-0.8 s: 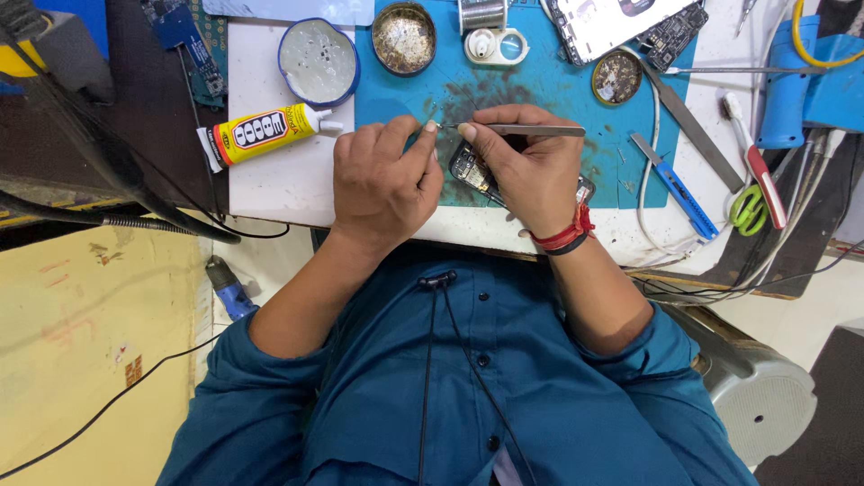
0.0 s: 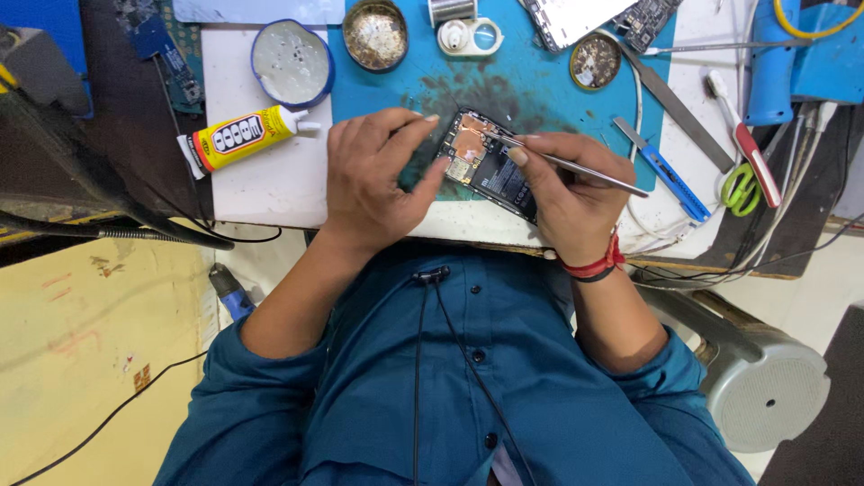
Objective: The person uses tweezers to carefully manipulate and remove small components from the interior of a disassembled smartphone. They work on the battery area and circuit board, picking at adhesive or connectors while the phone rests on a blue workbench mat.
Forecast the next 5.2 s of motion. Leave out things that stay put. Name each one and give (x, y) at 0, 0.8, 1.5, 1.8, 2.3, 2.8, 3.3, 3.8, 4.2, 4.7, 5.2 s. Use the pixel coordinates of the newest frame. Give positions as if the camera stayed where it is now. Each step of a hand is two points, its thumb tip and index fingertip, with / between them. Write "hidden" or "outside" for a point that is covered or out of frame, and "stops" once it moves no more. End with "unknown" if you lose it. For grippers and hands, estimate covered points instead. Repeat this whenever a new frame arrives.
metal tweezers: (570, 165) (573, 209) (578, 209) (577, 209) (577, 204) (577, 198) (576, 194) (584, 198) (582, 205) (580, 213) (578, 213)
left hand: (443, 164)/(435, 122) (493, 167)/(491, 156) (496, 167)/(490, 159) (496, 169)/(493, 159) (493, 169)/(495, 159) (491, 166)/(497, 155) (497, 168)/(497, 160) (504, 185)/(510, 153) (500, 184)/(503, 162) stops
right hand: (517, 153)/(528, 141) (531, 195)/(550, 185) (538, 197)/(553, 184) (537, 196)/(553, 183) (537, 191)/(550, 180) (540, 188)/(553, 174) (545, 182)/(554, 173) (546, 189)/(558, 180) (540, 195)/(554, 185) (533, 203)/(550, 191) (529, 201)/(546, 189)

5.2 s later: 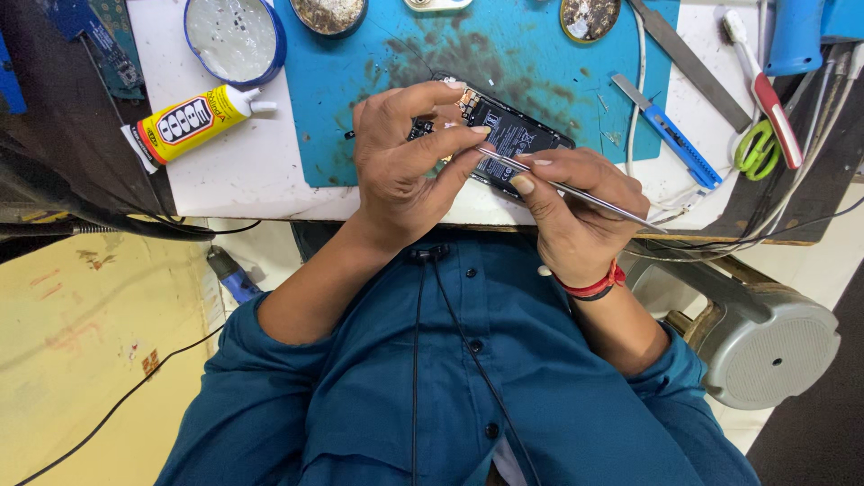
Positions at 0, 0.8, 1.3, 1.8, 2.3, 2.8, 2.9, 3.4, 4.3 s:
metal tweezers: (572, 190) (583, 195) (608, 143) (608, 144) (593, 143) (589, 141) (588, 141) (591, 141) (589, 133)
left hand: (487, 156)/(481, 134) (495, 158)/(479, 113) (498, 165)/(486, 74) (502, 162)/(493, 84) (503, 158)/(488, 85) (503, 161)/(489, 87) (503, 161)/(491, 86) (504, 162)/(486, 96) (502, 146)/(488, 84)
right hand: (517, 178)/(534, 165) (531, 173)/(551, 167) (556, 130)/(568, 123) (557, 131)/(570, 125) (539, 130)/(551, 120) (534, 126)/(547, 119) (534, 126)/(548, 118) (534, 126)/(549, 118) (540, 116)/(552, 108)

